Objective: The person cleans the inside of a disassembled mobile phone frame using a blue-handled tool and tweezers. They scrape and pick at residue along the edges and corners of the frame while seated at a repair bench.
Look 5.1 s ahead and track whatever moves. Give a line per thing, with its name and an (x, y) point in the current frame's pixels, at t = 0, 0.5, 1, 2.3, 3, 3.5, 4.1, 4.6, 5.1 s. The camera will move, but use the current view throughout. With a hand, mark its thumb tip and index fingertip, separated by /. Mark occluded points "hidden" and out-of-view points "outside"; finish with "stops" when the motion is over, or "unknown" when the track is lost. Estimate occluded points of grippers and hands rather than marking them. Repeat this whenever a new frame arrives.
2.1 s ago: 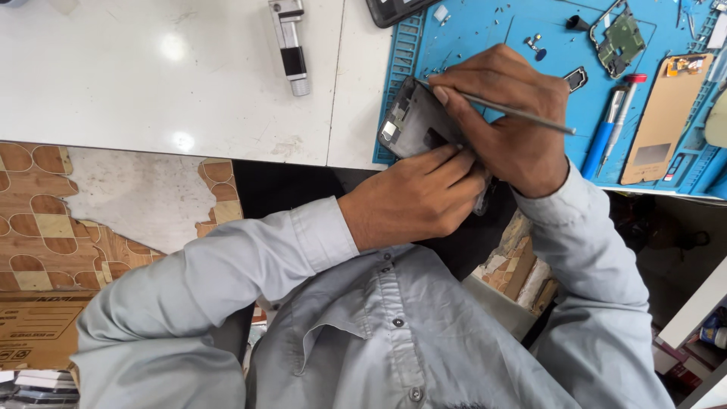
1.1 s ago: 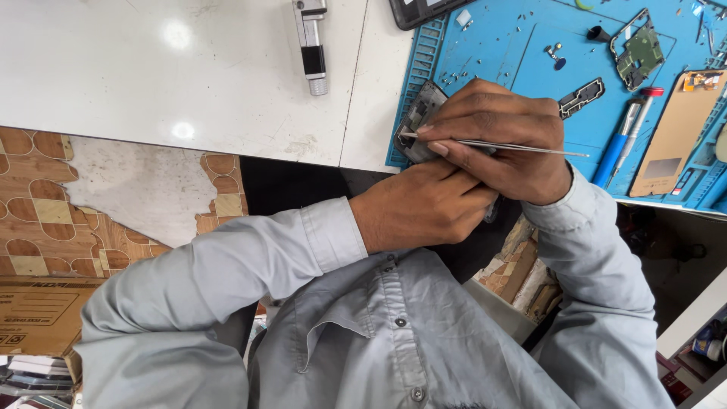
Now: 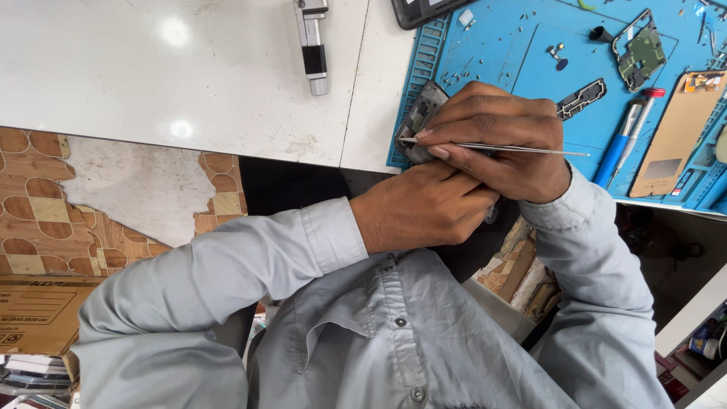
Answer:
grey phone frame: (443, 145) (444, 147) (443, 150) (433, 196) (434, 201) (468, 203) (430, 194) (411, 182) (412, 186)
metal tweezers: (495, 147) (493, 147) (516, 138) (537, 245) (508, 277) (529, 270) (506, 255) (533, 211) (514, 220)
left hand: (475, 199)/(467, 192) (472, 203)/(472, 191) (462, 203)/(473, 185) (453, 222)/(482, 197) (452, 226)/(481, 200) (450, 265)/(461, 177) (423, 236)/(407, 135) (409, 237)/(386, 170) (411, 251)/(393, 187)
right hand: (435, 154)/(433, 136) (439, 150)/(436, 133) (469, 122)/(472, 112) (510, 215)/(515, 206) (485, 244)/(498, 231) (512, 229)/(525, 232) (475, 226)/(495, 226) (499, 184)/(512, 166) (481, 190)/(491, 179)

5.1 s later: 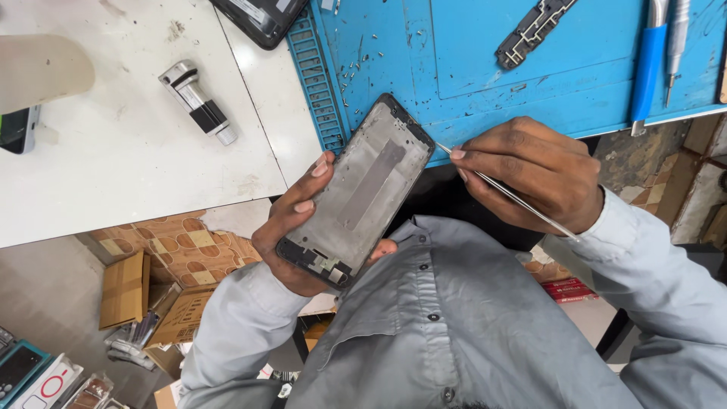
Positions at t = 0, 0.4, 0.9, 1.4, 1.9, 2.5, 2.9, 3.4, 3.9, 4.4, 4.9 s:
metal tweezers: (507, 192) (503, 194) (486, 192) (495, 196) (507, 172) (490, 168) (490, 168) (491, 169) (508, 167) (496, 161) (500, 166)
left hand: (390, 252)/(310, 209) (390, 252)/(308, 208) (393, 247)/(312, 209) (397, 247)/(314, 210) (401, 248)/(323, 219) stops
right hand: (462, 163)/(458, 151) (462, 161)/(457, 153) (445, 157)/(443, 147) (447, 157)/(442, 144) (456, 144)/(454, 136) (442, 145)/(439, 131) (440, 143)/(437, 130) (440, 144)/(438, 131) (452, 145)/(450, 137) (442, 145)/(441, 130) (449, 149)/(443, 135)

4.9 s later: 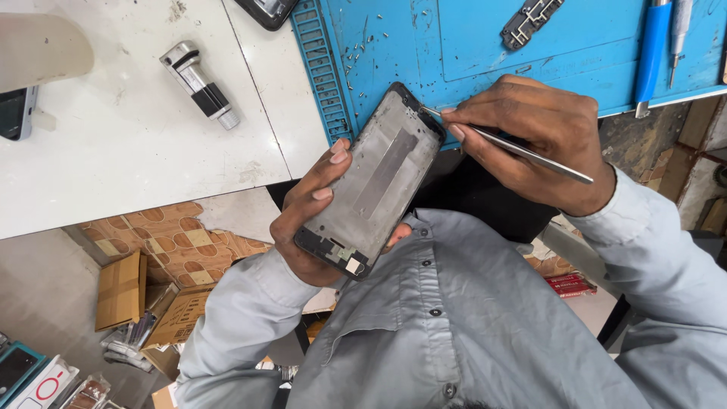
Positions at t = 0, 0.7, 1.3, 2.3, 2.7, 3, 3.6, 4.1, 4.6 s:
grey phone frame: (371, 181) (382, 248) (390, 236) (382, 234) (385, 234) (383, 236) (377, 235) (393, 234) (402, 236)
metal tweezers: (508, 145) (574, 156) (565, 172) (547, 167) (549, 167) (548, 163) (548, 162) (562, 171) (564, 176)
left hand: (405, 235)/(326, 198) (379, 315)/(299, 242) (397, 302)/(329, 235) (397, 301)/(348, 230) (399, 297)/(353, 228) (404, 299)/(354, 234) (362, 326)/(359, 218) (407, 297)/(344, 235) (421, 292)/(359, 234)
right hand: (455, 131)/(450, 116) (543, 158)/(474, 149) (511, 161)/(469, 173) (480, 171)/(466, 164) (479, 171)/(465, 168) (474, 164)/(465, 175) (486, 167)/(466, 164) (487, 182)/(477, 167) (490, 188)/(478, 172)

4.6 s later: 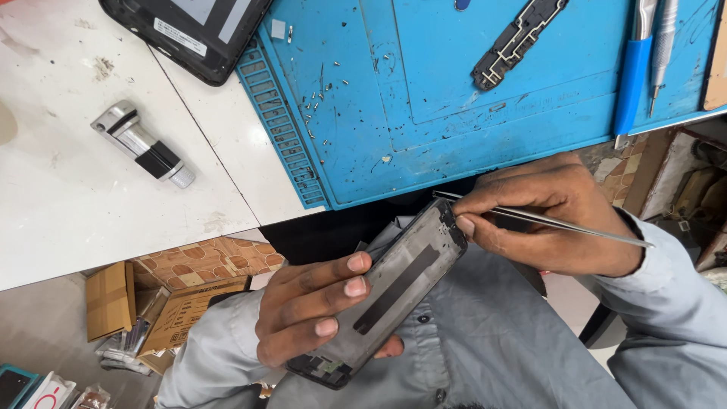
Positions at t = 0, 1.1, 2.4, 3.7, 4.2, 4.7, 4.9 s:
grey phone frame: (379, 294) (366, 285) (339, 230) (393, 256) (412, 245) (410, 231) (408, 229)
metal tweezers: (543, 220) (536, 210) (514, 197) (505, 226) (462, 218) (504, 217) (514, 227)
left hand: (403, 343)/(331, 311) (379, 348)/(314, 292) (379, 279)/(291, 259) (378, 269)/(389, 275) (424, 284)/(426, 260) (420, 265)/(427, 239) (419, 265)/(426, 238)
right hand: (469, 230)/(456, 213) (463, 221)/(451, 215) (458, 178)/(461, 169) (458, 208)/(457, 194) (416, 192)/(415, 182) (458, 196)/(462, 187) (467, 198)/(474, 192)

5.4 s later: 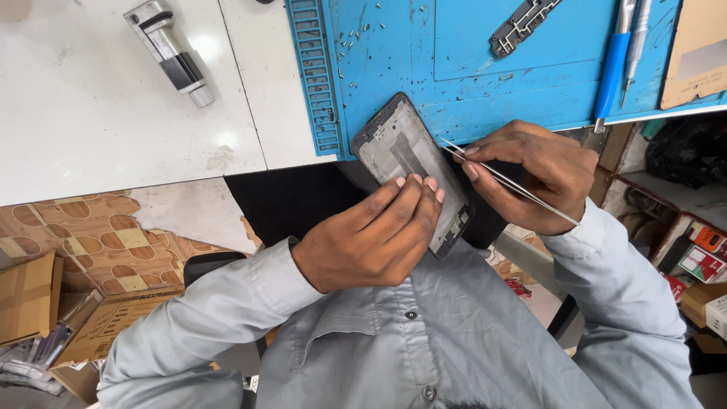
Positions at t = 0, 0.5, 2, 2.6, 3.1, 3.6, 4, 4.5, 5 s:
grey phone frame: (412, 174) (412, 174) (413, 176) (398, 149) (397, 145) stops
metal tweezers: (510, 182) (509, 181) (505, 197) (503, 181) (522, 190) (605, 148) (553, 176) (548, 195) (547, 198)
left hand: (423, 214)/(432, 186) (425, 210)/(432, 185) (417, 213)/(430, 187) (409, 185)/(426, 158) (408, 182)/(423, 155) (409, 180)/(422, 157) (404, 184)/(423, 158) (409, 180)/(425, 154) (411, 181)/(426, 152)
right hand: (467, 160)/(477, 151) (470, 160)/(477, 150) (461, 173)/(476, 169) (460, 161)/(473, 154) (469, 166)/(480, 158) (512, 143)/(507, 122) (498, 166)/(502, 152) (498, 175)/(506, 166) (496, 175)/(506, 167)

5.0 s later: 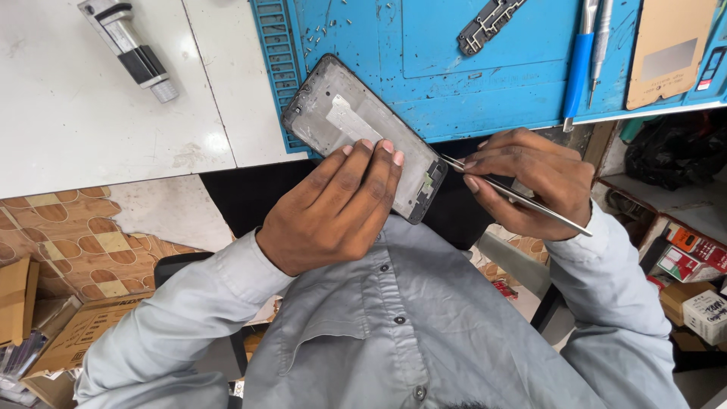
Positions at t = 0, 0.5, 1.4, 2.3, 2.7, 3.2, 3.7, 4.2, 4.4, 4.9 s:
metal tweezers: (517, 195) (515, 196) (431, 115) (520, 201) (508, 217) (537, 54) (553, 54) stops
blue-handled scraper tool: (579, 59) (579, 59) (579, 59) (579, 59) (579, 59) (579, 59) (645, 42) (533, 154) (507, 171) (427, 103)
right hand: (467, 173)/(476, 164) (467, 172)/(475, 164) (379, 91)/(392, 85) (467, 192)/(475, 185) (454, 219)/(458, 216) (531, 71)/(563, 105) (634, 46)/(670, 39) (504, 154)/(511, 137) (479, 170)/(480, 146) (400, 103)/(393, 71)

